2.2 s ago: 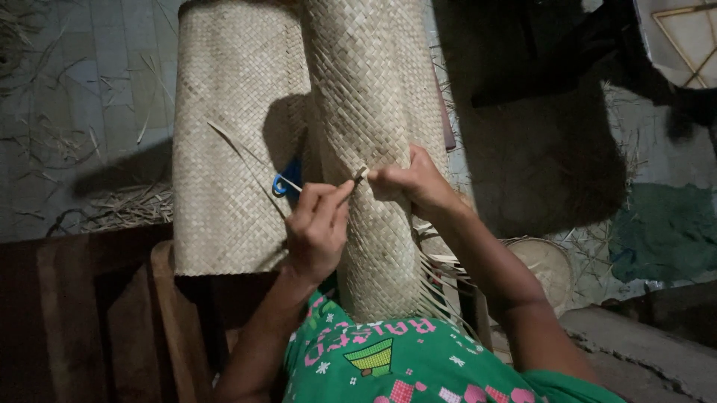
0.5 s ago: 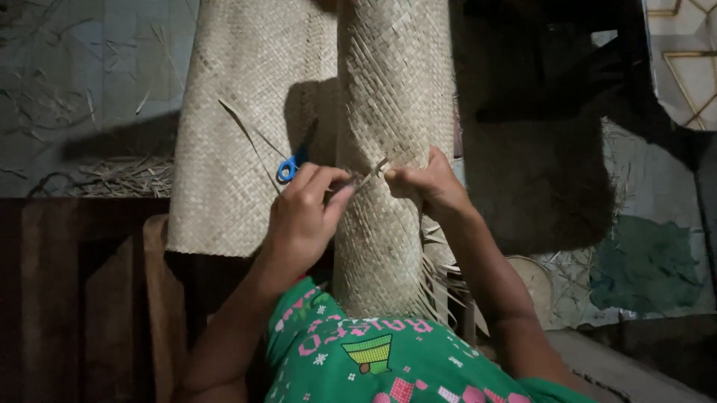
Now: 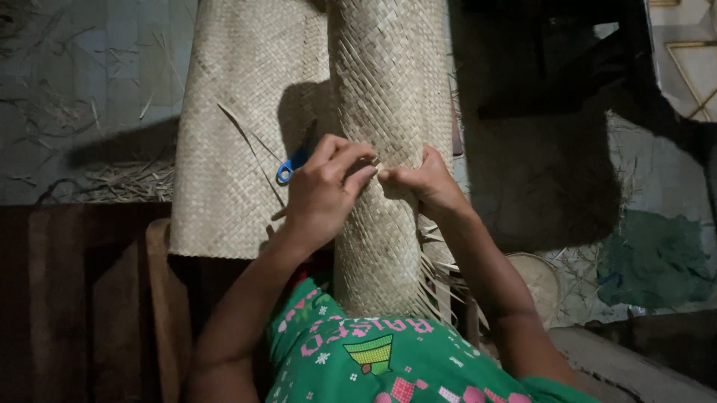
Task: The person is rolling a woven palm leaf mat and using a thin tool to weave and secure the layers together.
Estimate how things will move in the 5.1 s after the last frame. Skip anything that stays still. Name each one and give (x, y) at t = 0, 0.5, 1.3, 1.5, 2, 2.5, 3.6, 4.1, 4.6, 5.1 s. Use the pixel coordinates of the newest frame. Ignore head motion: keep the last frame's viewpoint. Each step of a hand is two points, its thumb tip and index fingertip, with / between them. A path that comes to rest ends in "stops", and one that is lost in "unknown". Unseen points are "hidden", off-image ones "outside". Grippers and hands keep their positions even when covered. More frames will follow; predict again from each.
thin wooden-handled weaving tool: (319, 188) (324, 178) (315, 200) (310, 196) (312, 190) (315, 200) (335, 205) (327, 198) stops
narrow palm leaf strip: (287, 166) (289, 160) (296, 150) (296, 153) (293, 150) (300, 154) (307, 161) stops
left hand: (372, 169)/(372, 161) (372, 167)/(372, 161) (363, 171)/(367, 166) (351, 181)/(352, 174) (353, 177)/(352, 172) (356, 169)/(354, 169) (358, 176)/(363, 176) (356, 174)/(353, 172) (351, 173)/(351, 178) (352, 174)/(351, 183)
right hand: (378, 176)/(384, 161) (374, 174)/(380, 156) (370, 176)/(381, 153) (370, 174)/(382, 151) (367, 180)/(379, 150) (363, 175)/(372, 154) (369, 183)/(378, 159) (369, 187)/(379, 153) (367, 176)/(374, 164) (363, 179)/(373, 166)

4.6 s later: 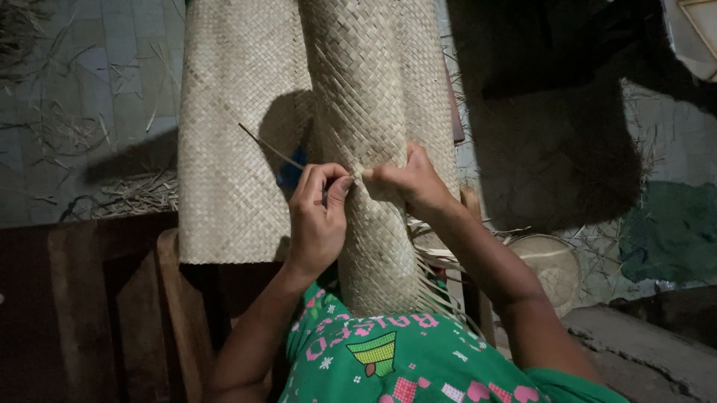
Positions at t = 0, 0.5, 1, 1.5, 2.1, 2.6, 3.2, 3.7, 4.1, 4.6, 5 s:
thin wooden-handled weaving tool: (325, 201) (322, 202) (318, 207) (331, 203) (301, 221) (278, 235) (305, 221) (318, 212) (297, 213) (314, 224) (284, 218)
left hand: (344, 173)/(344, 179) (345, 175)/(345, 184) (340, 178)/(344, 179) (347, 176)/(348, 180) (311, 213)/(297, 184) (346, 187)/(345, 182) (348, 179)/(348, 176) stops
right hand: (363, 174)/(369, 161) (358, 179)/(366, 164) (360, 176)/(370, 156) (358, 178)/(366, 154) (371, 176)/(379, 153) (371, 179)/(381, 149) (370, 164)/(378, 151) (368, 168)/(375, 156) (366, 178)/(372, 161) (367, 180)/(375, 151) (369, 184)/(378, 155)

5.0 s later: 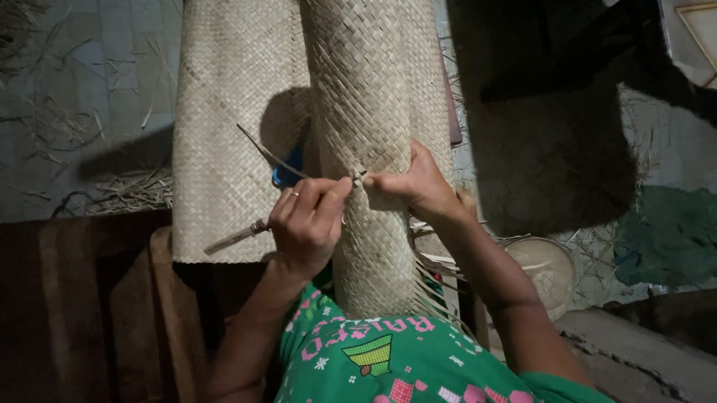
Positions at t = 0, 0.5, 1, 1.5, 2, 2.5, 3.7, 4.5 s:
rolled woven palm leaf mat: (363, 147) (366, 147) (365, 147) (364, 146) (363, 147) (361, 147) (362, 146) (377, 146)
thin wooden-handled weaving tool: (280, 219) (305, 217) (312, 202) (312, 200) (317, 198) (321, 197) (320, 197) (325, 122)
narrow palm leaf strip: (295, 171) (290, 169) (291, 169) (291, 169) (290, 169) (290, 168) (290, 168) (278, 174)
left hand: (347, 186)/(350, 182) (341, 193)/(352, 191) (345, 188)/(342, 191) (345, 186)/(342, 193) (347, 182)/(340, 188) (348, 179)/(344, 185) (359, 174)/(356, 164) (411, 177)/(393, 155)
right hand: (366, 186)/(377, 157) (370, 182)/(378, 155) (365, 179)/(375, 151) (364, 180)/(373, 150) (365, 182)/(374, 153) (364, 184)/(373, 155) (361, 186)/(371, 155) (381, 192)/(389, 163)

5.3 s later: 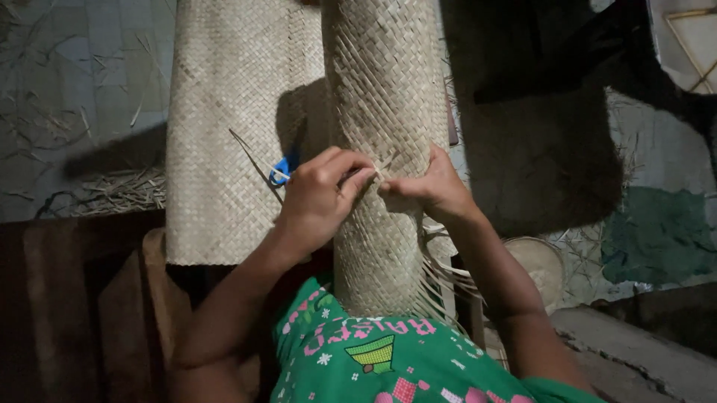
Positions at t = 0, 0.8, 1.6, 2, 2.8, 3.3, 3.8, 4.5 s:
rolled woven palm leaf mat: (381, 147) (376, 145) (380, 145) (381, 144) (388, 139) (383, 143) (389, 138) (392, 131)
thin wooden-handled weaving tool: (319, 199) (313, 206) (303, 202) (319, 178) (324, 182) (333, 150) (330, 155) (331, 177)
narrow palm leaf strip: (286, 177) (299, 171) (314, 192) (328, 188) (344, 175) (301, 170) (301, 157) (304, 174)
left hand: (374, 173)/(373, 170) (363, 179)/(357, 180) (348, 173)/(352, 166) (374, 163)/(377, 153) (377, 162)/(369, 153) (394, 160)/(402, 141) (369, 149)/(377, 153) (381, 161)/(391, 155)
right hand: (380, 190)/(389, 156) (374, 163)/(386, 149) (385, 153)/(393, 152) (381, 176)/(389, 154) (394, 170)/(400, 149) (386, 164)/(399, 140) (393, 161)/(402, 138) (406, 137)/(401, 129)

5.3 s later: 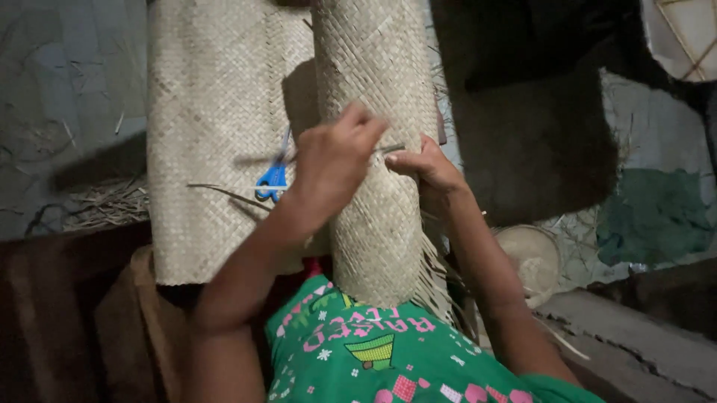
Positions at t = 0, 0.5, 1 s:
rolled woven palm leaf mat: (372, 137) (373, 123) (381, 123)
thin wooden-handled weaving tool: (319, 154) (321, 196) (263, 212)
narrow palm leaf strip: (280, 188) (309, 166) (326, 169)
left hand: (375, 139)/(381, 134) (361, 163)/(371, 149) (307, 171)/(304, 159)
right hand: (383, 160)/(385, 143) (378, 144)/(383, 130) (395, 136)/(403, 123)

